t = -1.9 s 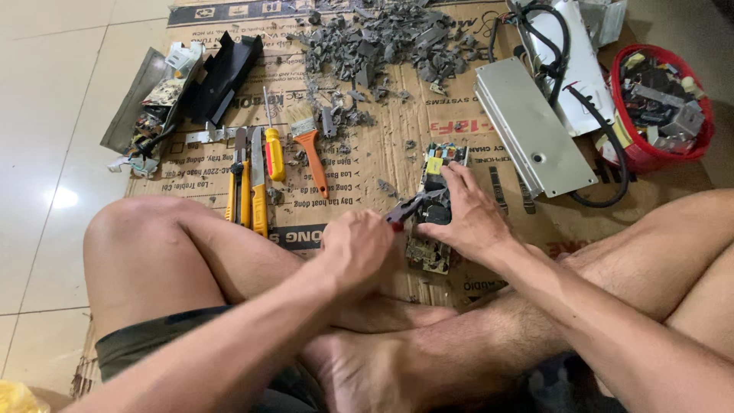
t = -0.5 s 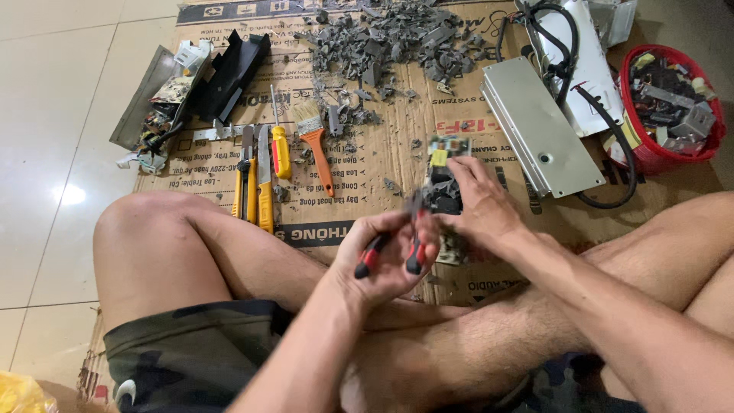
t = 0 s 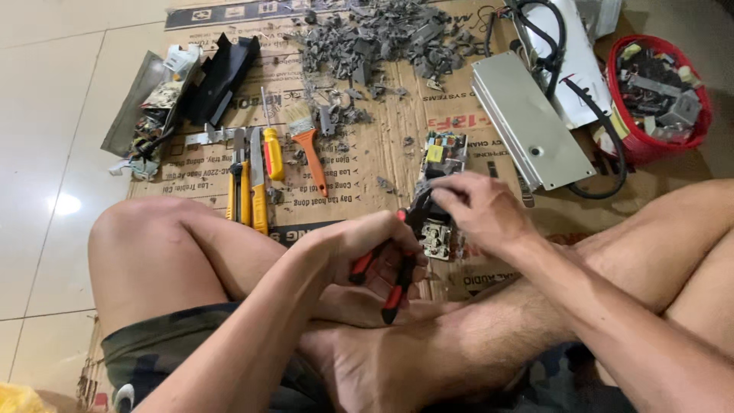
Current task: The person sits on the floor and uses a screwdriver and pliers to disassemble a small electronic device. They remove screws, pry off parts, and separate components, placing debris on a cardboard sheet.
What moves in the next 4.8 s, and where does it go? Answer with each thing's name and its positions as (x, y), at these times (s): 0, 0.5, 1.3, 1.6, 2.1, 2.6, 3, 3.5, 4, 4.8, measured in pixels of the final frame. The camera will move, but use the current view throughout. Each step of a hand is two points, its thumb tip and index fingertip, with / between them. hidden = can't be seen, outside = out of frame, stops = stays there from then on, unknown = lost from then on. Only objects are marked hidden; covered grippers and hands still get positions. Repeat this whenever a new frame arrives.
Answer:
red and black pliers: (399, 243) (371, 223) (323, 181) (316, 197) stops
circuit board with gray coating: (439, 197) (439, 197) (439, 197) (438, 196) (437, 215) (437, 215) (438, 205) (442, 211) stops
amber-handled screwdriver: hidden (393, 222) (393, 222) (360, 237) (388, 229) hidden hidden hidden (408, 239) (414, 245)
left hand: (416, 248)/(421, 263) (395, 240)/(393, 233) (328, 206)/(307, 187) (363, 247)/(355, 227) (401, 234)/(390, 242) (403, 247)/(404, 251) (420, 233)/(420, 241) (424, 233)/(417, 227) (410, 248)/(417, 247) (422, 251)/(430, 242)
right hand: (435, 192)/(431, 190) (530, 138)/(529, 140) (427, 197)/(445, 154) (416, 225)/(440, 167) (415, 235)/(447, 158) (410, 245)/(447, 163) (429, 237)/(445, 164) (414, 245)/(447, 166) (418, 234)/(448, 166) (426, 241)/(447, 167)

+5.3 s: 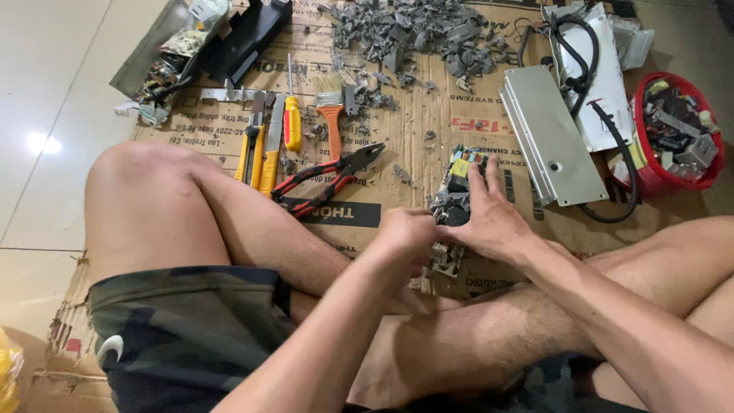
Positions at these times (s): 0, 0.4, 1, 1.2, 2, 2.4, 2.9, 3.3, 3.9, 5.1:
amber-handled screwdriver: (423, 234) (421, 232) (417, 230) hidden hidden hidden (406, 218) (399, 223) stops
left hand: (433, 224)/(439, 228) (425, 224)/(437, 222) (417, 245)/(426, 232) (426, 239)/(434, 232) (425, 235)/(418, 218) (414, 226)/(411, 215) (403, 225)/(417, 216) (401, 233)/(414, 223) (396, 238)/(409, 226) (401, 240)/(408, 229)
right hand: (426, 236)/(471, 167) (435, 234)/(471, 165) (432, 233)/(471, 166) (434, 232)/(471, 168) (430, 231)/(471, 165) (427, 232)/(471, 166) (434, 234)/(472, 165) (436, 206)/(445, 202) (432, 189)/(433, 186) (438, 195)/(438, 196)

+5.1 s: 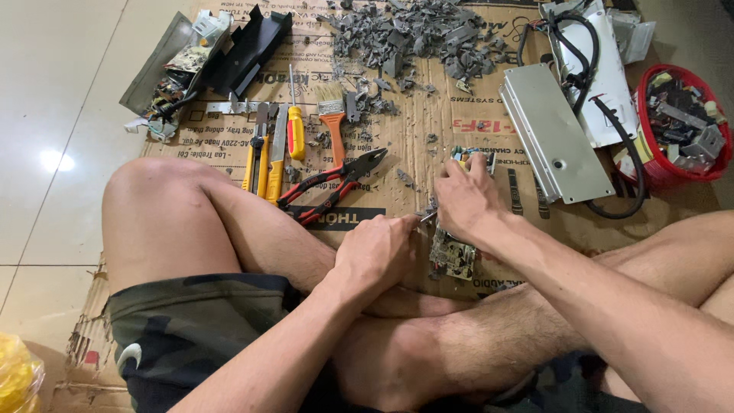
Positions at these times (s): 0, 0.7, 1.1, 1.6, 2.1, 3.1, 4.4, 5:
red and black pliers: (337, 182) (337, 182) (337, 182) (348, 172) (386, 199) (398, 211) (383, 181) (358, 187)
left hand: (407, 244)/(414, 233) (410, 246)/(414, 233) (397, 219)/(390, 201) (348, 192)/(333, 167) (369, 201)/(366, 191) (396, 225)/(374, 205) (389, 199)/(382, 207) (390, 232)/(389, 215)
right hand: (444, 198)/(444, 198) (448, 199)/(446, 205) (447, 204)/(447, 207) (434, 232)/(486, 173) (440, 231)/(478, 165) (443, 229)/(480, 164) (556, 149)/(555, 146) (493, 177)/(509, 167)

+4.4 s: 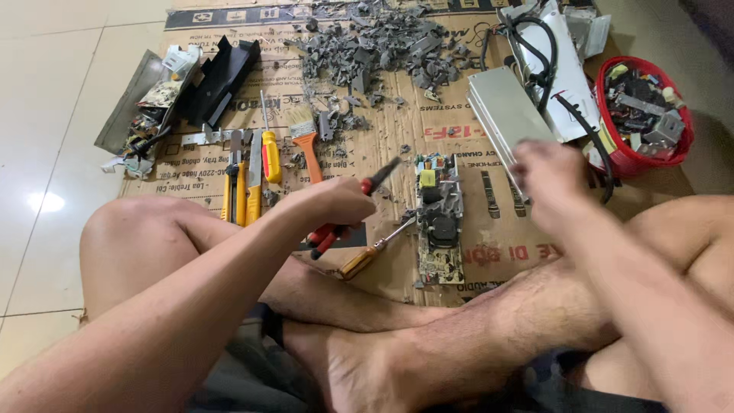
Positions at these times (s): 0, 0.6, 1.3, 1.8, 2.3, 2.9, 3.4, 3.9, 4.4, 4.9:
red and black pliers: (358, 197) (333, 206) (333, 206) (333, 206) (333, 206) (333, 206) (333, 206) (333, 206) (340, 201) (346, 210)
circuit board with gray coating: (439, 219) (439, 219) (437, 221) (438, 220) (439, 220) (439, 219) (440, 218) (447, 218) (457, 196) (473, 198)
amber-handled screwdriver: (374, 249) (380, 244) (385, 248) (394, 248) (394, 242) (399, 250) (412, 249) (413, 252) (378, 240) (378, 240)
left hand: (366, 214)/(361, 222) (370, 246)/(369, 229) (392, 257)/(394, 258) (379, 268)/(400, 244) (400, 246)/(406, 248) (393, 272)/(406, 245) (421, 259)/(432, 253) (418, 260)/(420, 244) (348, 219)/(330, 194) (307, 178)/(294, 167)
right hand: (521, 150)/(521, 147) (463, 184)/(478, 171) (409, 243)/(441, 176) (418, 247)/(447, 177) (426, 244)/(444, 176) (422, 250)/(449, 177) (425, 246)/(447, 176) (423, 242)/(449, 177) (467, 195)/(454, 185) (486, 180)/(468, 187)

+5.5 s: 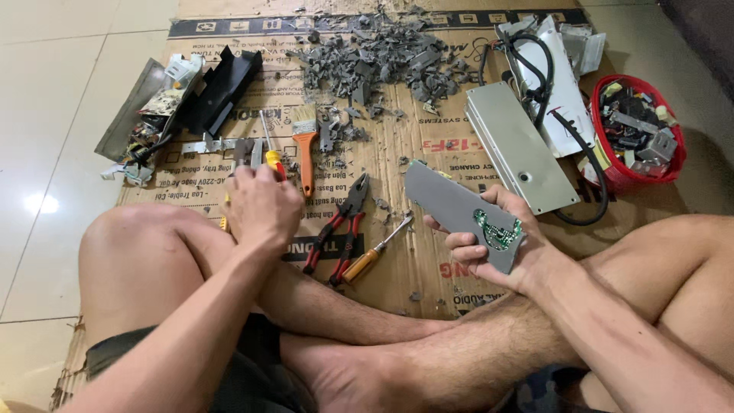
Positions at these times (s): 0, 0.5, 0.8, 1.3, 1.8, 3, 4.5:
yellow-handled knife: (252, 189) (253, 186) (278, 205) (340, 219) (475, 250) hidden (403, 229)
left hand: (284, 186)/(276, 186) (279, 193)/(270, 193) (286, 209)/(264, 198) (452, 199)/(452, 231) (493, 237)/(481, 267) (473, 223)/(473, 247) (431, 206)/(413, 233)
right hand: (483, 197)/(442, 206) (482, 198)/(439, 205) (475, 193)/(456, 201) (469, 193)/(451, 207) (453, 181)/(463, 214) (466, 188)/(466, 219) (457, 195)/(450, 218)

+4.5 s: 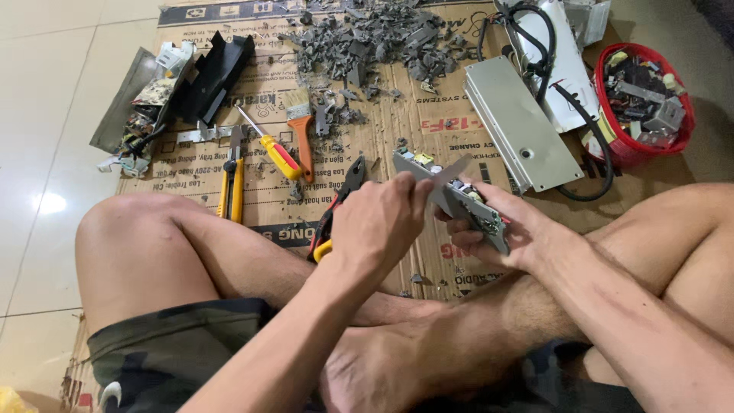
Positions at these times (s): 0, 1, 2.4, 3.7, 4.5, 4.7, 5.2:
yellow-handled knife: (396, 204) (398, 222) (434, 243) (438, 238) (463, 240) (458, 247) (452, 247)
left hand: (428, 184)/(411, 213) (424, 208)/(419, 228) (455, 215)/(460, 248) (450, 218)/(453, 246) (471, 214)/(485, 238) (471, 216)/(479, 252) (467, 217)/(471, 255)
right hand: (456, 173)/(449, 197) (455, 181)/(441, 204) (482, 167)/(473, 203) (478, 182)/(458, 199) (482, 187)/(472, 205) (484, 187)/(475, 204) (493, 214)/(485, 227)

